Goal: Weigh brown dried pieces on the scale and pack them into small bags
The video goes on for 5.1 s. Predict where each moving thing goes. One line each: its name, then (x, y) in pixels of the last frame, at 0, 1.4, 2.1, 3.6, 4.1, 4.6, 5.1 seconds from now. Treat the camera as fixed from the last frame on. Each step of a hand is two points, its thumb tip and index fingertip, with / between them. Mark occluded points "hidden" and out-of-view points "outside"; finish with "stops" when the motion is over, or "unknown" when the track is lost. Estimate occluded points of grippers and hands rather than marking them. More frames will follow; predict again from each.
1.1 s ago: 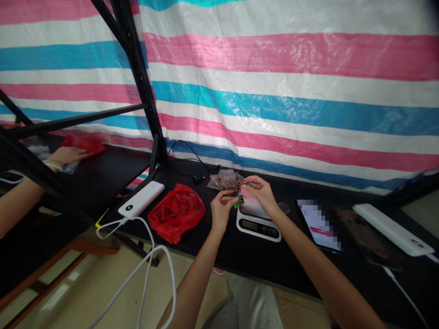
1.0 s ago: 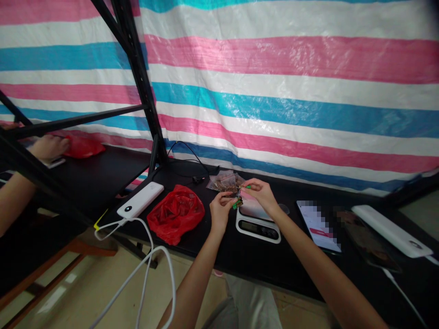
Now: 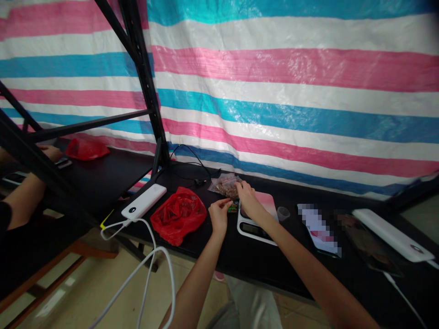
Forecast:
green batteries: (233, 207) (232, 207) (231, 200) (255, 184) (265, 182) stops
left hand: (232, 202)/(231, 199) (232, 203)/(228, 198) (229, 199)/(226, 195) (228, 197)/(230, 197) (230, 197)/(231, 199) (226, 201)/(228, 200) (224, 207)/(227, 207)
right hand: (245, 197)/(235, 187) (233, 199)/(229, 201) (234, 195)/(232, 187) (250, 180)/(249, 178) (258, 175)/(260, 175) (298, 216)/(294, 204) (283, 213)/(285, 202)

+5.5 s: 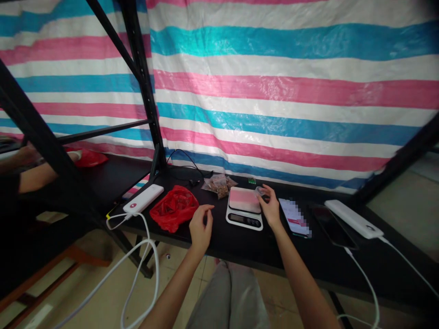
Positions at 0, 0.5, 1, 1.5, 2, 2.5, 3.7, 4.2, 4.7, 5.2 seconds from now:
small clear plastic cup: (261, 192) (267, 200) stops
small clear zip bag: (215, 184) (219, 182) (213, 185) (205, 200) (208, 203) (190, 193) (175, 197) (173, 197) stops
left hand: (207, 210)/(212, 207) (218, 182)/(218, 181) (214, 191)/(211, 191) (211, 203)/(207, 207) (213, 202)/(207, 210) (186, 187)/(184, 195) (166, 189)/(169, 190) (160, 189)/(164, 187) (160, 201)/(159, 202) (157, 195)/(158, 191)
right hand: (258, 194)/(264, 185) (265, 198)/(273, 192) (219, 196)/(222, 185) (208, 200)/(206, 200) (211, 199)/(206, 202) (199, 193)/(196, 196) (174, 189)/(172, 188) (178, 189)/(177, 189) stops

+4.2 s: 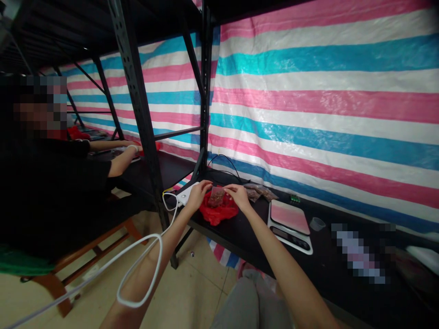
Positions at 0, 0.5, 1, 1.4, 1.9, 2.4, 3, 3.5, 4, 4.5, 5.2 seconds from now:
small clear zip bag: (217, 196) (219, 198) (219, 200) (221, 198) (220, 195) (226, 192) (264, 189) (294, 199) stops
left hand: (210, 187)/(212, 185) (205, 198)/(204, 198) (205, 191)/(206, 188) (206, 188)/(208, 189) (219, 193)/(220, 190) (221, 193)/(220, 190) (255, 193)/(252, 191) (279, 197)/(278, 198) (278, 199)/(278, 201) (284, 205)/(282, 205) (279, 204)/(277, 205)
right hand: (225, 189)/(223, 189) (226, 191)/(225, 191) (226, 192)/(225, 191) (230, 190)/(227, 189) (229, 188)/(226, 187) (235, 185)/(233, 186) (264, 196)/(262, 193) (293, 203)/(291, 204) (295, 205)/(293, 207) (293, 206)/(292, 206) (291, 205)/(289, 208)

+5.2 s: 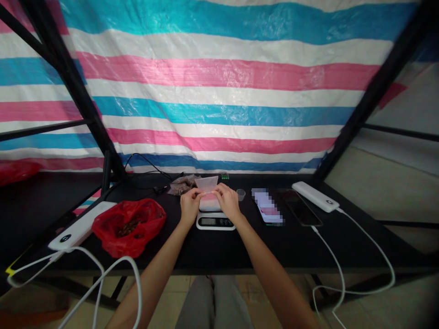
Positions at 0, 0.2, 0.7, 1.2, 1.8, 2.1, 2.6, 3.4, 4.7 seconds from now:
small clear zip bag: (207, 186) (207, 185) (206, 193) (207, 186) (210, 191) (223, 176) (250, 180) stops
small clear zip bag: hidden hidden hidden (182, 185) (182, 185) (182, 185) (180, 187) (195, 181) (198, 191)
left hand: (203, 192)/(203, 194) (206, 192)/(205, 191) (204, 192)/(204, 193) (206, 193)/(207, 195) (203, 192)/(209, 197) (185, 185)/(184, 180) (181, 195)/(177, 189) (184, 181)/(190, 184) (195, 184)/(197, 190)
right hand: (212, 191)/(213, 193) (211, 191)/(211, 192) (208, 194)/(210, 195) (212, 191)/(213, 193) (216, 189)/(216, 190) (226, 180)/(230, 179) (251, 179)/(252, 182) (202, 184)/(203, 183) (197, 191)/(196, 187)

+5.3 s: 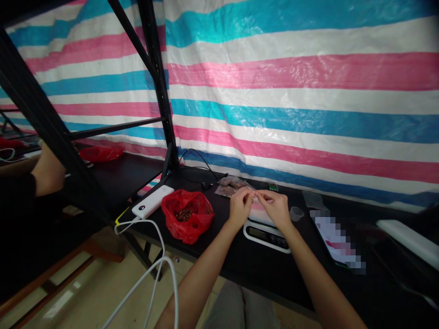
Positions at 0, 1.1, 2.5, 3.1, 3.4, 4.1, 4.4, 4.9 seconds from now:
small clear zip bag: (254, 198) (165, 193) (191, 194) (180, 207) (183, 206) (182, 199) (184, 197) (185, 192)
left hand: (253, 193)/(256, 200) (164, 189)/(165, 191) (170, 202)/(178, 188) (178, 198)/(180, 196) (176, 197)/(180, 195) (178, 200)/(178, 188) (178, 202)/(178, 201) (176, 198)/(175, 198)
right hand: (257, 194)/(253, 193) (207, 212)/(212, 219) (197, 195)/(199, 188) (189, 201)/(186, 191) (192, 196)/(190, 195) (193, 188)/(189, 188) (194, 188)/(191, 187) (194, 196)/(194, 187)

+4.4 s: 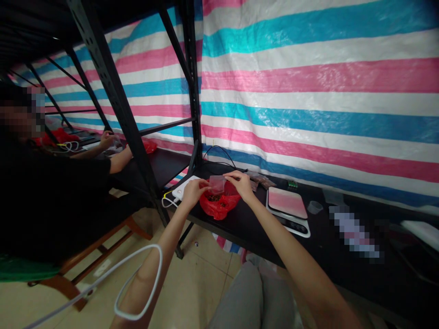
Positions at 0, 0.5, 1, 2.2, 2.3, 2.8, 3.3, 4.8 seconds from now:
small clear zip bag: (217, 184) (217, 180) (215, 181) (219, 178) (222, 177) (271, 181) (295, 182) (296, 180)
left hand: (211, 188)/(210, 187) (210, 184)/(208, 184) (207, 189)/(206, 189) (209, 187)/(208, 184) (212, 187)/(211, 188) (264, 191)/(261, 194) (289, 188)/(286, 194) (287, 184)/(286, 189)
right hand: (226, 177)/(223, 176) (225, 184)/(223, 177) (222, 185)/(220, 184) (223, 186)/(220, 185) (227, 186)/(224, 186) (281, 181)/(277, 179) (310, 180)/(307, 176) (294, 190)/(292, 190)

